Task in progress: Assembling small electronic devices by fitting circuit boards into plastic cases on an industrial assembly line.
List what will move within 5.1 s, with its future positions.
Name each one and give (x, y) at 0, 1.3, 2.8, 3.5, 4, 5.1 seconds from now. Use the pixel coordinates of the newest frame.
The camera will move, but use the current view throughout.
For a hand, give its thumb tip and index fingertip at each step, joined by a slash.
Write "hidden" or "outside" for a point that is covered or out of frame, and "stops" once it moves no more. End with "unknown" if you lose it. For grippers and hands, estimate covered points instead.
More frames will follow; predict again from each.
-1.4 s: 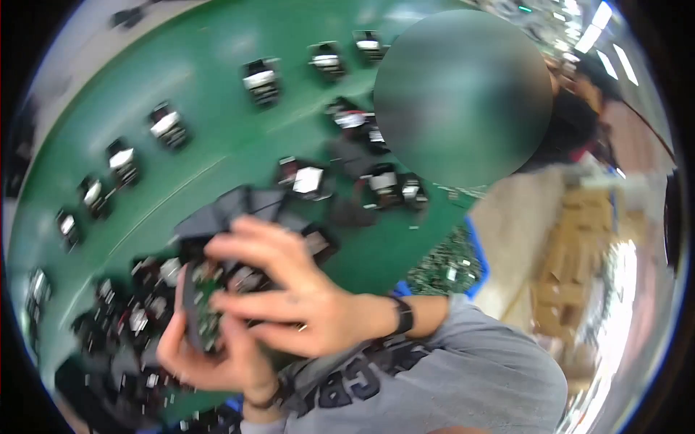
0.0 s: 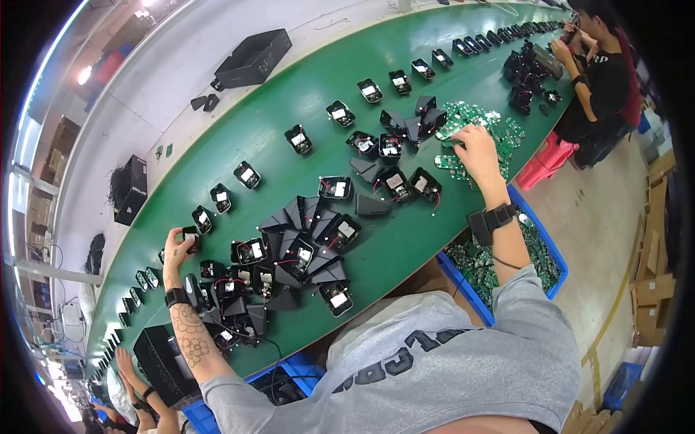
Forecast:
black plastic case: (191, 239) (323, 254) (335, 248) (341, 252) (331, 253) (327, 256)
green circuit board: hidden (358, 239) (337, 249) (340, 252) (332, 253) (331, 256)
left hand: (190, 240)/(184, 230) (335, 263)/(311, 227) (352, 268)/(313, 226) (351, 264)/(317, 225) (346, 262)/(314, 236) (330, 266)/(313, 248)
right hand: (458, 145)/(457, 137) (358, 228)/(349, 209) (345, 240)/(334, 223) (340, 250)/(329, 224) (348, 237)/(337, 216) (345, 258)/(346, 254)

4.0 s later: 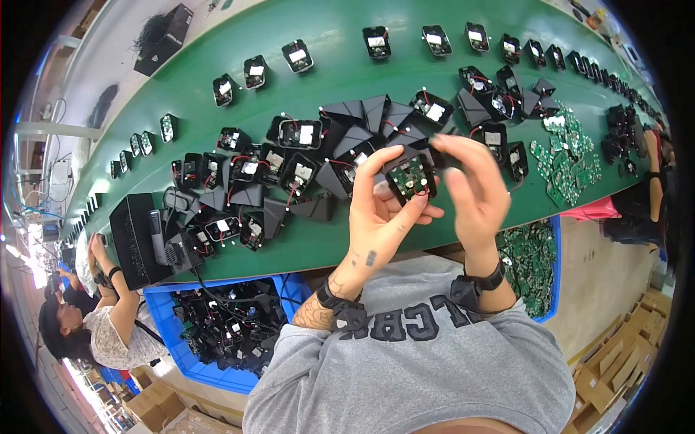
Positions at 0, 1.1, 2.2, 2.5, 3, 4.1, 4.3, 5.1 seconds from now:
black plastic case: (409, 179) (402, 180) (403, 184) (399, 188) (401, 173) (323, 54) (301, 60) (301, 60)
green circuit board: (409, 179) (405, 182) (400, 186) (398, 188) (404, 172) (323, 54) (301, 60) (301, 60)
black plastic case: (224, 90) (224, 90) (224, 90) (224, 90) (224, 90) (224, 90) (224, 90) (194, 97)
left hand: (425, 198)/(397, 149) (404, 194)/(393, 163) (408, 198)/(401, 166) (377, 183)/(393, 168) (401, 186)/(386, 149) (311, 50)/(315, 38) (272, 50)/(277, 34) (214, 91)/(205, 86)
right hand: (446, 173)/(446, 142) (422, 192)/(428, 188) (423, 192)/(429, 189) (436, 211)/(429, 199) (421, 183)/(425, 175) (567, 146)/(564, 138) (555, 129)/(565, 129) (563, 131)/(565, 124)

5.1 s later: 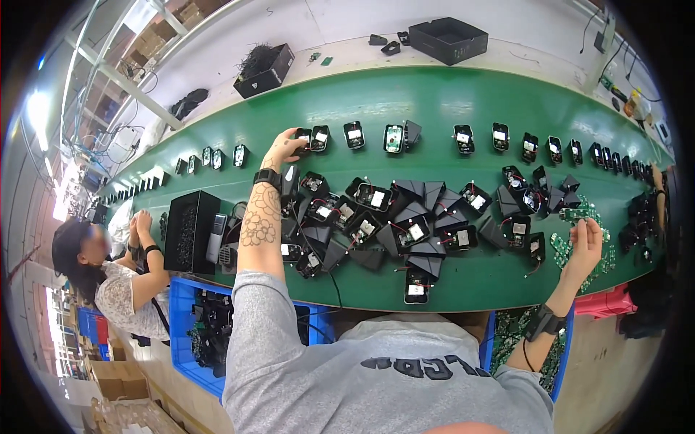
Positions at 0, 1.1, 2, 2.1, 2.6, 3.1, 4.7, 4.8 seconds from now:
black plastic case: (301, 140) (439, 235) (450, 248) (451, 250) (450, 242) (449, 248) stops
left hand: (305, 139)/(296, 131) (448, 253)/(442, 211) (453, 277)/(454, 215) (454, 278)/(454, 217) (457, 269)/(447, 211) (453, 267)/(445, 214) (454, 258)/(452, 229) (454, 258)/(452, 229)
right hand: (582, 224)/(585, 218) (470, 238)/(468, 225) (463, 248)/(463, 230) (464, 251)/(461, 234) (461, 248)/(462, 239) (452, 279)/(457, 245) (459, 253)/(466, 246) (459, 253)/(466, 245)

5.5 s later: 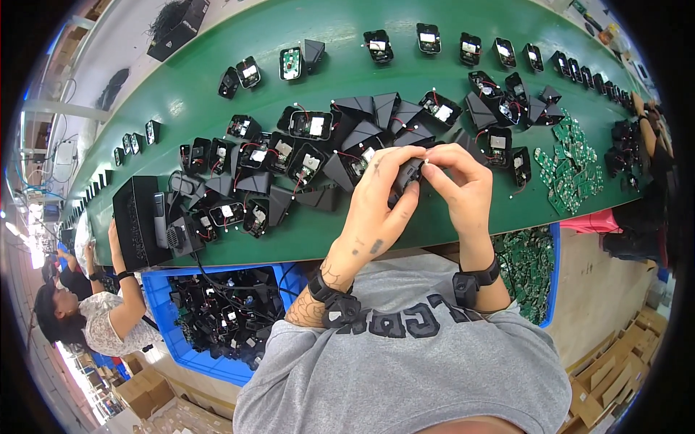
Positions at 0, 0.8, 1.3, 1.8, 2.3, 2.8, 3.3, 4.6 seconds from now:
black plastic case: (407, 178) (409, 178) (408, 181) (402, 176) (401, 173) (404, 176) (403, 196) (329, 57)
green circuit board: (414, 176) (410, 177) (408, 181) (409, 178) (410, 174) (406, 185) (403, 196) (329, 57)
left hand: (413, 186)/(417, 150) (406, 184)/(406, 157) (403, 188)/(403, 160) (405, 188)/(393, 155) (404, 188)/(394, 156) (413, 187)/(400, 155) (386, 177)/(397, 178) (307, 53)/(310, 39)
right hand: (426, 170)/(427, 161) (429, 175)/(431, 176) (428, 176)/(431, 175) (422, 183)/(425, 178) (422, 185)/(425, 181) (425, 181)/(427, 177) (434, 205)/(425, 200) (579, 161)/(579, 155)

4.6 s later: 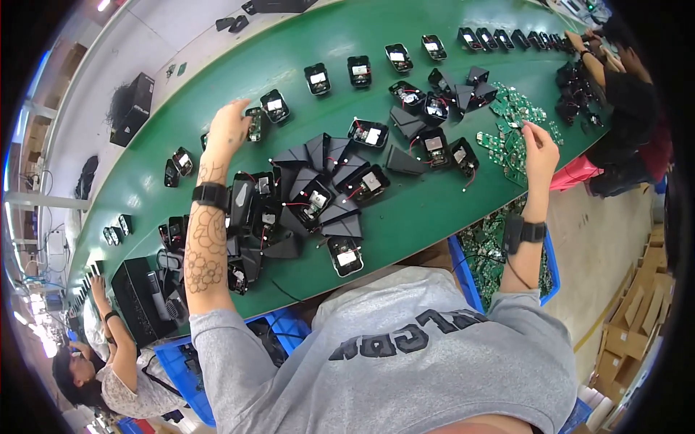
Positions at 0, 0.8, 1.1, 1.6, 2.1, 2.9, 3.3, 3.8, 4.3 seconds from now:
black plastic case: (254, 124) (206, 160) stops
green circuit board: (254, 124) (206, 160) stops
black plastic case: (172, 174) (168, 176) (150, 192) (227, 225) (280, 209) (301, 214) (301, 215) (305, 215) (313, 222)
green circuit board: hidden hidden hidden hidden (416, 190) (363, 224) (342, 234) (340, 224) (329, 218)
left hand: (245, 117)/(245, 102) (171, 174)/(165, 168) (157, 188)/(159, 182) (245, 232)/(231, 188) (308, 215)/(284, 174) (332, 222)/(305, 179) (336, 218)/(307, 181) (339, 226)/(310, 181) (351, 238)/(314, 178)
right hand: (525, 127)/(524, 121) (511, 107)/(515, 104) (521, 108)/(521, 104) (496, 138)/(496, 127) (417, 193)/(410, 155) (369, 201)/(356, 191) (345, 214)/(338, 204) (340, 203)/(334, 194) (333, 199)/(325, 189)

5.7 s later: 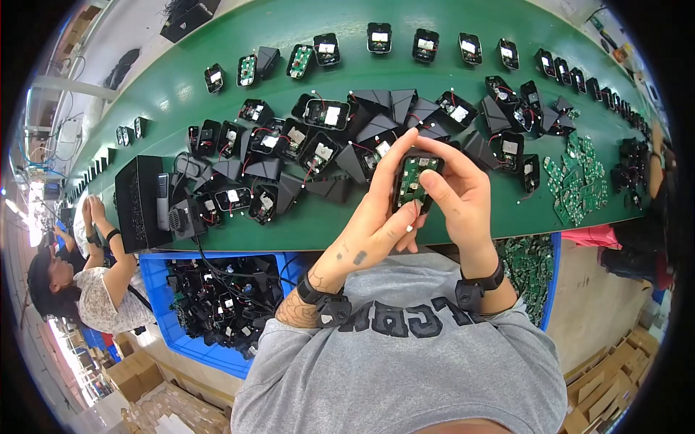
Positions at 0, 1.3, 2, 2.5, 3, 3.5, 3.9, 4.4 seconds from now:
black plastic case: (416, 182) (414, 187) (404, 176) (406, 170) (410, 180) (407, 164) (389, 145) hidden
green circuit board: (416, 181) (414, 187) (411, 177) (410, 179) (409, 180) (410, 163) (391, 145) hidden
left hand: (413, 203)/(400, 133) (409, 186)/(407, 153) (408, 189)/(402, 156) (410, 183)/(404, 154) (400, 177)/(408, 172) (410, 173)/(405, 155) (391, 157)/(379, 130) (147, 118)/(144, 109)
right hand: (420, 176)/(414, 138) (428, 188)/(427, 186) (425, 189)/(425, 184) (434, 172)/(434, 166) (438, 189)/(431, 177) (431, 179)/(434, 171) (408, 171)/(402, 151) (567, 170)/(564, 162)

